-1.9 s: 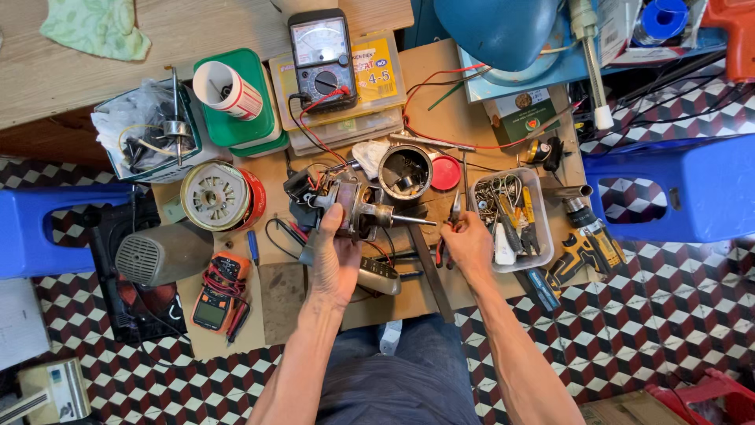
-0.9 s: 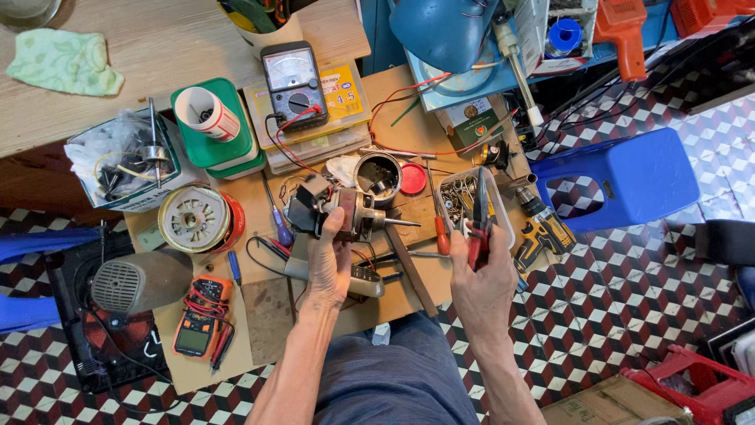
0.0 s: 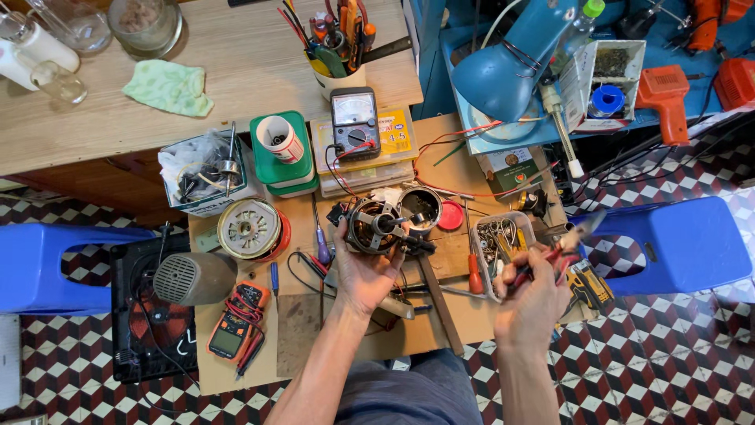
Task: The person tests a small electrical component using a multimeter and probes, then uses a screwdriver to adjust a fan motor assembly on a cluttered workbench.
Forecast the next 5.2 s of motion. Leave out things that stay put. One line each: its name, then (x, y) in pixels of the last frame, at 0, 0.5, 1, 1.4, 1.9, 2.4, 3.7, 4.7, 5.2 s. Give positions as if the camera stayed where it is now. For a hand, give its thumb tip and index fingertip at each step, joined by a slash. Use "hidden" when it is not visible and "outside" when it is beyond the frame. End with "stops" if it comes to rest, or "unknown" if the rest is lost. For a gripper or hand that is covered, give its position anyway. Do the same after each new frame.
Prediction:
fan motor with metal shaft: (375, 227) (371, 239) (368, 242) (369, 241) (377, 237) (379, 242) (379, 239) stops
red-handled pliers: (559, 253) (470, 260) (419, 241) stops
left hand: (339, 219)/(376, 212) (344, 226)/(377, 221) (349, 233)/(362, 231) (354, 233)/(365, 231) (366, 235)/(374, 230) (364, 231)/(377, 232) (375, 230)/(379, 227) (376, 231)/(379, 230) (374, 229)/(380, 235)
right hand: (511, 241)/(515, 238) (462, 283)/(468, 287) (431, 258)/(422, 263) (416, 257)/(420, 259) (430, 254)/(438, 282) (424, 267)/(432, 264) (445, 255)/(443, 278) (441, 263)/(441, 276) (446, 256)/(447, 278)

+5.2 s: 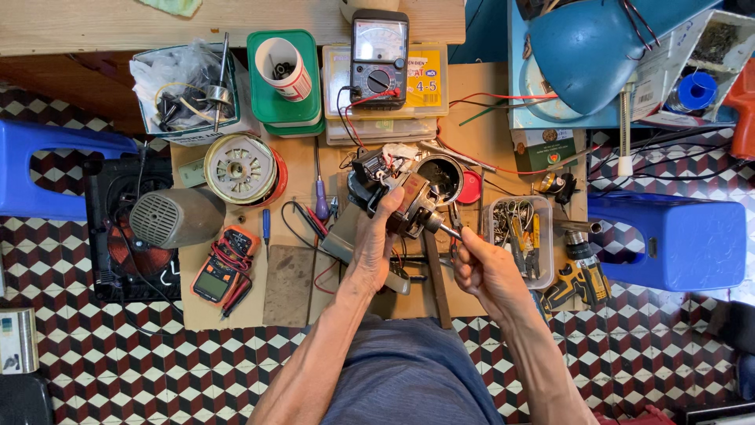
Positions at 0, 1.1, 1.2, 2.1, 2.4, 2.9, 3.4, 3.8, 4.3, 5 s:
fan motor with metal shaft: (403, 199) (392, 192) (391, 194) (381, 189) (385, 191) (380, 191) (372, 179) (392, 197) (397, 190) (404, 187)
hammer with dark wooden handle: (436, 275) (436, 275) (436, 275) (484, 272) (488, 261) (478, 254) (497, 262) (512, 251) (505, 250) (462, 214)
left hand: (397, 195)/(399, 198) (383, 192)/(378, 179) (381, 196)/(376, 178) (354, 177)/(367, 170) (355, 177)/(371, 172) (356, 180)/(369, 176) (406, 195)/(391, 177) (423, 220)/(373, 183) (426, 211)/(382, 181) (431, 214)/(384, 174)
right hand: (470, 234)/(468, 259) (489, 215)/(484, 204) (488, 217)/(482, 209) (468, 267)/(461, 279) (473, 253)/(463, 258) (459, 250)/(453, 264) (480, 258)/(476, 275) (492, 252)/(494, 270) (486, 252)/(488, 264) (449, 220)/(457, 192)

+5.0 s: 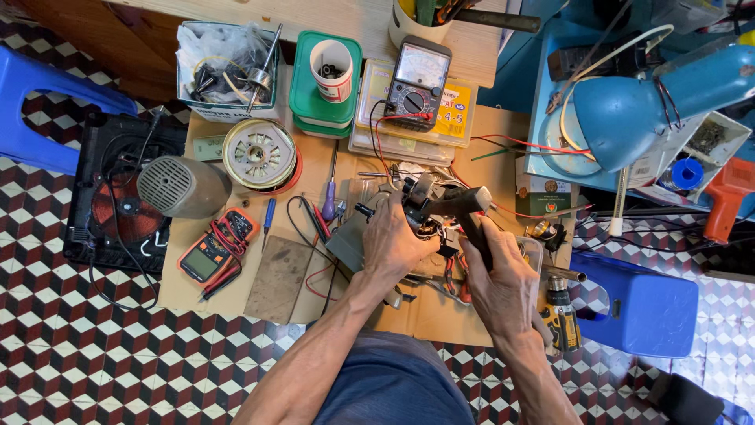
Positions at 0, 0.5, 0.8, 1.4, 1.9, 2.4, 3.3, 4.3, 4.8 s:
fan motor with metal shaft: (419, 208) (418, 207) (415, 205) (390, 201) (396, 218) (401, 217) (404, 214) (402, 217) (398, 221)
hammer with dark wooden handle: (479, 240) (473, 235) (494, 244) (435, 275) stops
left hand: (440, 238)/(402, 192) (438, 234)/(403, 188) (438, 230)/(402, 193) (411, 211)/(398, 196) (387, 198)/(391, 198) (390, 203)/(390, 201) (395, 204)/(395, 202) (400, 208)/(398, 205) (391, 204)/(396, 207)
right hand: (465, 243)/(478, 219) (458, 233)/(468, 212) (478, 247)/(495, 231) (429, 282)/(436, 266) (449, 258)/(450, 256) (460, 252)/(450, 274) (461, 250)/(455, 275) (463, 251)/(459, 275) (448, 270)/(450, 272)

